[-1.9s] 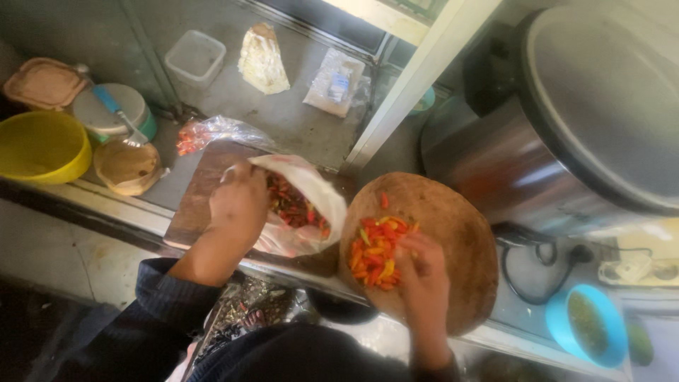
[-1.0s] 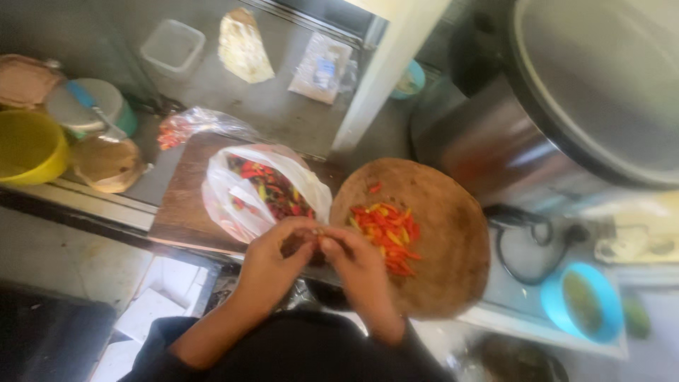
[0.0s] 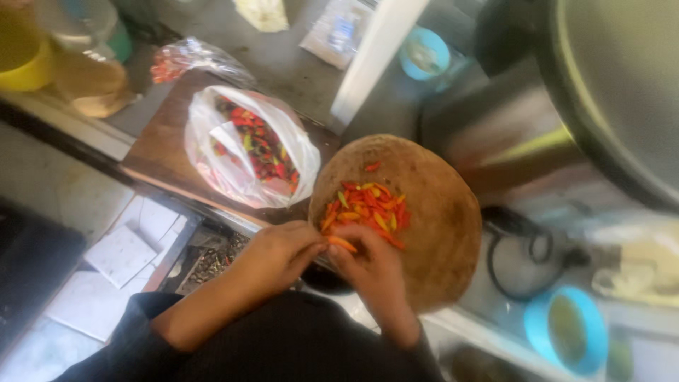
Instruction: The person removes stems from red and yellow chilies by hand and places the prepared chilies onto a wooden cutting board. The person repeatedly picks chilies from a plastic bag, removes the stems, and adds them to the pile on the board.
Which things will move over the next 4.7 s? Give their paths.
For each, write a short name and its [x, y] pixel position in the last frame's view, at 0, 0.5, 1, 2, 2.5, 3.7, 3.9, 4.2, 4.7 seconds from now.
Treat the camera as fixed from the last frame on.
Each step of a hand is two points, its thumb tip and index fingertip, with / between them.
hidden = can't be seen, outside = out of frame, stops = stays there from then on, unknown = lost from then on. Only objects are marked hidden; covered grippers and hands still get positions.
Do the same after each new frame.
white plastic bag of chilies: [251, 146] [251, 146] [246, 155] [240, 155] stops
red-orange chili: hidden hidden hidden hidden hidden hidden [314, 216] [330, 239] hidden
left hand: [321, 248]/[321, 244] [293, 252]/[298, 231] [215, 204]/[211, 196] [332, 252]/[328, 235] [320, 256]/[325, 229] [230, 155]/[228, 133] [292, 216]/[298, 209] [314, 238]/[316, 240] [315, 275]/[315, 272]
right hand: [335, 251]/[337, 240] [392, 231]/[390, 212] [378, 237]/[374, 224] [338, 248]/[333, 239] [351, 244]/[339, 236] [357, 240]/[353, 232] [330, 251]/[331, 230] [333, 249]/[337, 237] [375, 233]/[374, 225]

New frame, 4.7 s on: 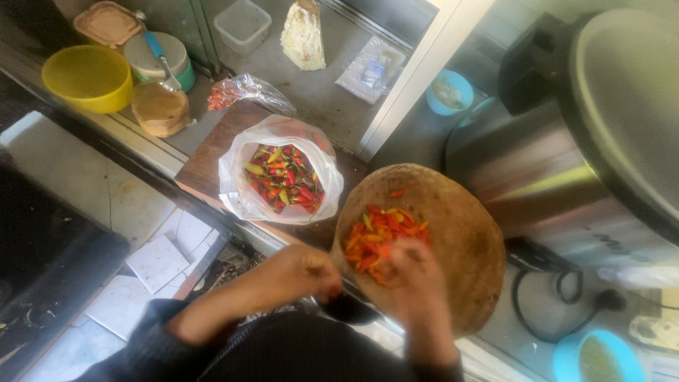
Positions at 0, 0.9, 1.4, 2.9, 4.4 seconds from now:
red chili: hidden [310, 201] [364, 256] hidden hidden
left hand: [335, 285]/[335, 284] [311, 214]/[318, 206] [344, 256]/[353, 239] [296, 273]/[307, 260] [291, 245]/[283, 247]
right hand: [394, 253]/[394, 246] [379, 259]/[379, 246] [380, 255]/[371, 254] [397, 252]/[396, 238] [434, 248]/[446, 236]

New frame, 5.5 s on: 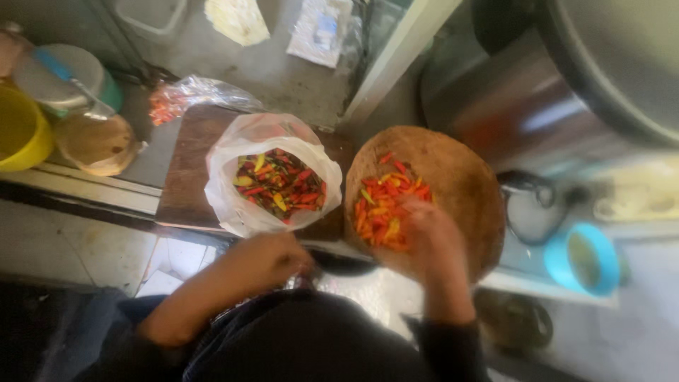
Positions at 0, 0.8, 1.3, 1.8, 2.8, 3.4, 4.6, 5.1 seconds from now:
white plastic bag of chilies: [274, 175] [274, 175] [274, 175] [274, 175] [274, 175] [274, 175] [275, 157] [282, 172]
red-orange chili: hidden [308, 216] [308, 267] hidden hidden hidden hidden hidden
left hand: [304, 267]/[305, 262] [288, 226]/[300, 211] [296, 269]/[299, 249] [288, 233]/[285, 230] [306, 232]/[304, 234] [313, 283]/[306, 279] [262, 129]/[249, 107] [251, 139]/[256, 129]
right hand: [414, 218]/[405, 211] [339, 281]/[331, 253] [319, 259]/[308, 269] [442, 217]/[445, 204] [325, 226]/[319, 219] [427, 211]/[422, 200] [302, 125]/[301, 116] [309, 131]/[306, 119]

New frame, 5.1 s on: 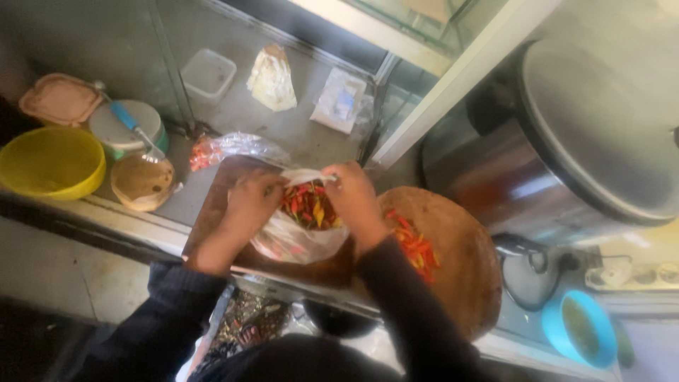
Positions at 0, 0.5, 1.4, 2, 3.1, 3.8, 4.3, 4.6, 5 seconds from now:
left hand: [280, 184]/[285, 177] [268, 196]/[272, 174] [341, 269]/[341, 264] [376, 286]/[376, 294] [389, 294]/[390, 304] [306, 284]/[298, 284] [286, 215]/[285, 214] [301, 207]/[296, 210] [328, 230]/[336, 226]
right hand: [329, 182]/[327, 172] [309, 236]/[304, 224] [345, 273]/[348, 263] [398, 303]/[395, 293] [401, 288]/[392, 291] [423, 270]/[416, 257] [388, 294]/[378, 282] [366, 309]/[357, 295] [355, 254]/[350, 234]

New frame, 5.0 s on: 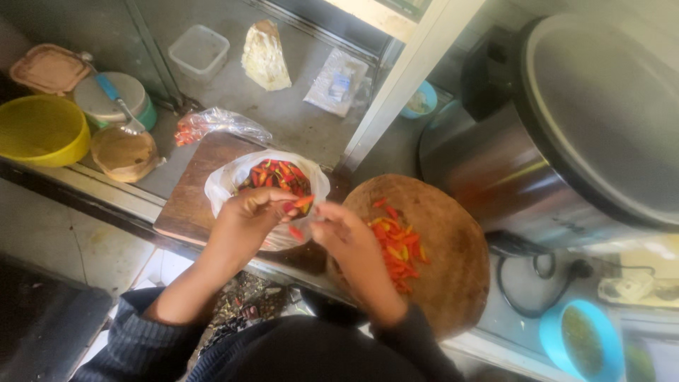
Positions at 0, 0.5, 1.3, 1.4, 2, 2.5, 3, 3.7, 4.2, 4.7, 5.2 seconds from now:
left hand: [289, 204]/[299, 200] [291, 215]/[289, 209] [259, 181]/[264, 171] [256, 181]/[266, 162] [275, 199]/[276, 199] [256, 196]/[264, 199] [291, 238]/[295, 235] [260, 266]/[250, 266] [281, 201]/[284, 200] [280, 273]/[286, 266] [283, 189]/[280, 179]
right hand: [318, 231]/[317, 210] [342, 222]/[345, 214] [368, 244]/[361, 227] [341, 255]/[338, 237] [286, 225]/[297, 200] [350, 222]/[362, 201] [312, 243]/[311, 233] [390, 246]/[386, 229] [343, 252]/[341, 239] [347, 242]/[350, 235] [368, 256]/[367, 237]

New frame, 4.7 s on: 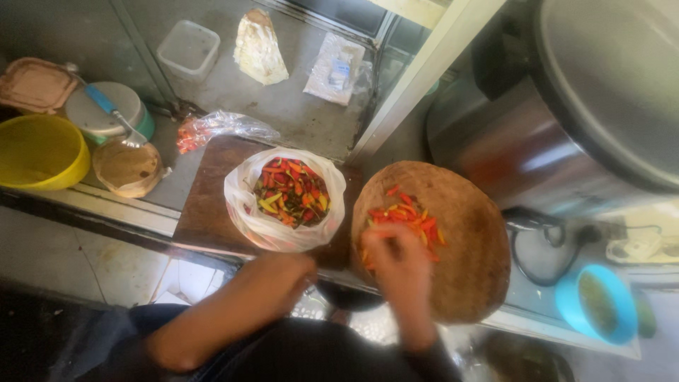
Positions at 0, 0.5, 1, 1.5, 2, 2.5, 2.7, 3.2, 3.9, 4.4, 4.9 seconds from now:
red chili: hidden hidden hidden hidden hidden [297, 181] [328, 230] [350, 260] hidden hidden hidden
left hand: [309, 281]/[313, 274] [297, 192]/[292, 182] [297, 216]/[302, 197] [317, 284]/[306, 283] [282, 179]/[289, 165] [280, 192]/[280, 188] [307, 237]/[308, 234] [331, 272]/[331, 282] [295, 196]/[298, 187] [319, 249]/[323, 244] [324, 245]/[326, 238]
right hand: [371, 240]/[373, 233] [395, 252]/[391, 233] [334, 234]/[326, 219] [382, 226]/[384, 221] [411, 246]/[412, 236] [325, 236]/[326, 215] [328, 234]/[327, 222] [359, 247]/[352, 256] [406, 242]/[400, 233] [332, 254]/[335, 249] [341, 248]/[343, 241]

